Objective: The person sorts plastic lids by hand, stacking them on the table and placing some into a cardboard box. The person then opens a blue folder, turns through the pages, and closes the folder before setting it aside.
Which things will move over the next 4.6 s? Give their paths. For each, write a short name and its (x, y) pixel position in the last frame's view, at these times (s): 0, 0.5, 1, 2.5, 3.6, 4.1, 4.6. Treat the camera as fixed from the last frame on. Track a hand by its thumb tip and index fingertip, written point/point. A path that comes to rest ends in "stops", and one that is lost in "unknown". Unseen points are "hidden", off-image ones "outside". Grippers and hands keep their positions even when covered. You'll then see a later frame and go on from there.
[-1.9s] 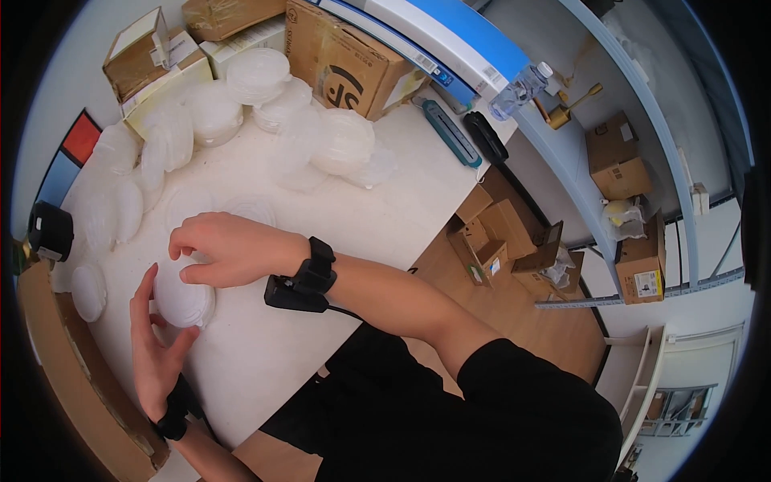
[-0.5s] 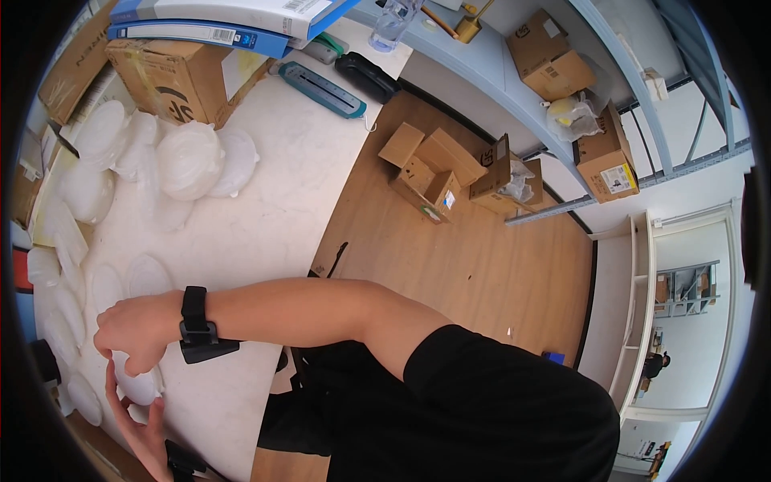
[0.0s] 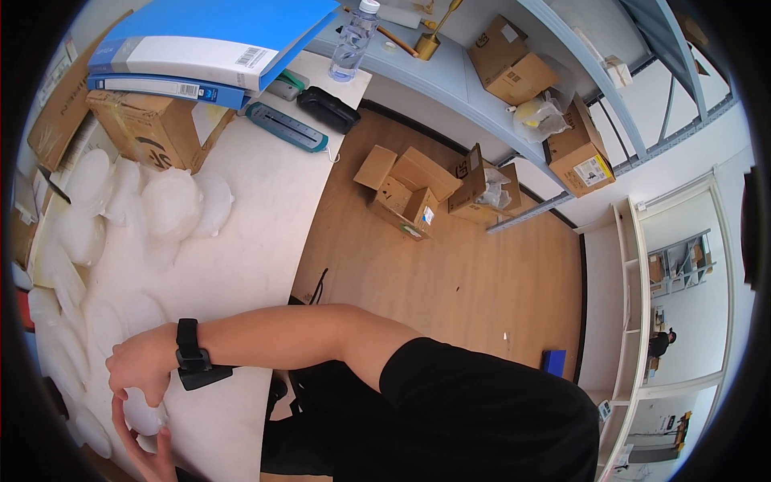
clear round plastic lid: (145, 313) hidden hidden (177, 361) (155, 390) (134, 405) (136, 406)
left hand: (159, 426)/(119, 397) (158, 425)/(123, 399) (163, 435)/(122, 400) (167, 434)/(124, 404) stops
right hand: (153, 399)/(131, 396) (108, 341)/(100, 328) (133, 349)/(119, 335) (150, 346)/(147, 344) (129, 363)/(131, 356) (127, 380)/(122, 372) (126, 363)/(120, 355)

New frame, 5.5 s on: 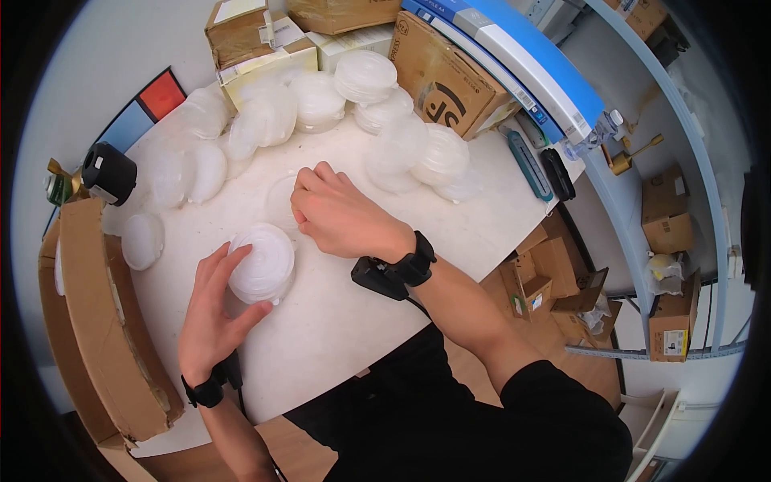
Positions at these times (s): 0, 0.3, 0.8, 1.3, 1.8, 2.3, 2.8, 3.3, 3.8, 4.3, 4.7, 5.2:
clear round plastic lid: (287, 201) (269, 211) (231, 244) (234, 238) (232, 244) (233, 248) (243, 257) (244, 264) (241, 270) stops
right hand: (311, 225)/(312, 221) (290, 229)/(296, 220) (273, 262)/(277, 256) (270, 266)/(238, 240) (266, 273)/(237, 201) (272, 274)/(250, 242) (285, 283)/(268, 253) (293, 286)/(275, 257) (288, 290)/(263, 262) (294, 284)/(257, 250) (296, 283)/(265, 260) (294, 286)/(264, 261)

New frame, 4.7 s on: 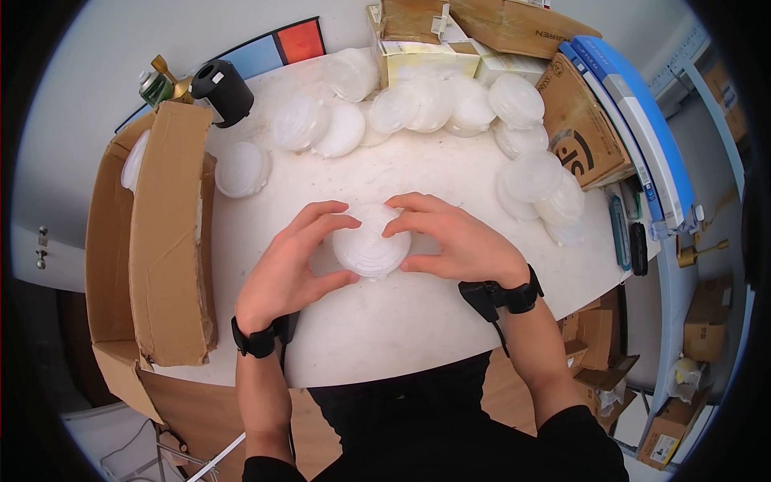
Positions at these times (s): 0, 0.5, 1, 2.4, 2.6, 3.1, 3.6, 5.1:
left hand: (350, 280)/(356, 227) (353, 281)/(352, 239) (352, 282)/(350, 241) (356, 276)/(354, 237) (355, 277)/(354, 237) (355, 274)/(351, 230) (357, 277)/(359, 216) (361, 282)/(350, 196)
right hand: (408, 268)/(388, 235) (405, 270)/(386, 236) (406, 272)/(382, 229) (409, 260)/(383, 223) (408, 261)/(382, 224) (405, 264)/(379, 221) (406, 258)/(388, 218) (383, 231)/(376, 216)

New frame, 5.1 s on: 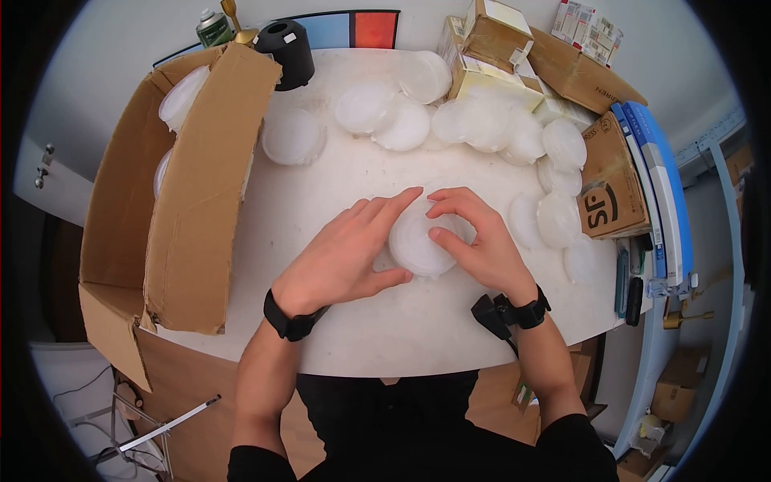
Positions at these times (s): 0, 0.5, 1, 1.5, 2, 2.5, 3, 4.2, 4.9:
small stack of translucent plastic lids: (559, 221) (560, 220) (561, 219) (540, 224) (521, 246) (517, 244) (435, 238) (441, 232) (440, 240)
left hand: (405, 279)/(417, 193) (418, 278)/(424, 215) (421, 278)/(425, 217) (420, 278)/(425, 213) (416, 277)/(423, 212) (418, 280)/(426, 207) (416, 284)/(419, 175) (417, 282)/(432, 186) (417, 292)/(441, 206)
right hand: (437, 234)/(434, 218) (507, 219)/(511, 196) (545, 225)/(563, 189) (533, 245)/(536, 184) (514, 283)/(508, 224) (510, 278)/(502, 213) (433, 279)/(420, 203) (463, 273)/(455, 209) unknown

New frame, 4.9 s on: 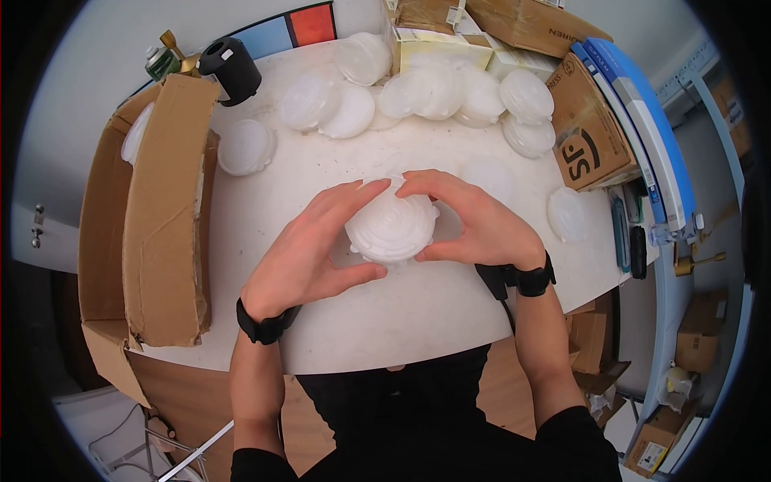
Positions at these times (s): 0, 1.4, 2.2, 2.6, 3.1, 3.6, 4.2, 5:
small stack of translucent plastic lids: (392, 219) (416, 198) (398, 213) (394, 209) (394, 209) (394, 209) (394, 209) hidden
small stack of translucent plastic lids: (308, 100) (308, 100) (308, 100) (308, 100) (308, 100) (318, 95) (314, 91) (392, 204)
left hand: (377, 277)/(383, 184) (388, 266)/(367, 166) (385, 265)/(378, 179) (384, 265)/(376, 182) (377, 249)/(371, 168) (333, 126)/(313, 76) (306, 95)/(289, 66) (359, 178)/(365, 151)

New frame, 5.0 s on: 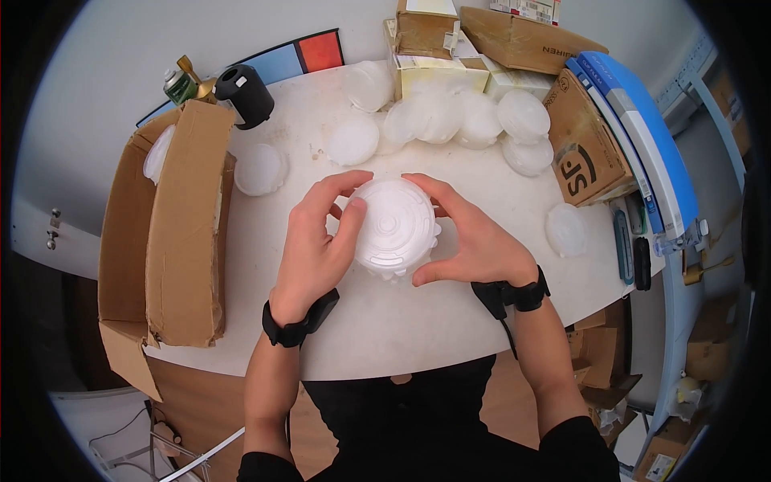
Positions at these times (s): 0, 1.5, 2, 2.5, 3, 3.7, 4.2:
stack of translucent plastic lids: (393, 249) (390, 237) (386, 230) (393, 255) (395, 264) (394, 279) (79, 227)
small stack of translucent plastic lids: (390, 224) (388, 226) (386, 223) (394, 254) (396, 264) (395, 281) (83, 223)
left hand: (360, 201)/(366, 176) (386, 283)/(393, 208) (381, 239)/(369, 185) (389, 277)/(378, 192) (389, 287)/(387, 201) (399, 304)/(397, 231) (80, 256)/(53, 168)
right hand: (413, 284)/(405, 176) (418, 275)/(399, 198) (415, 278)/(400, 202) (419, 284)/(399, 194) (428, 303)/(395, 199) (434, 282)/(400, 194) (423, 246)/(399, 191)

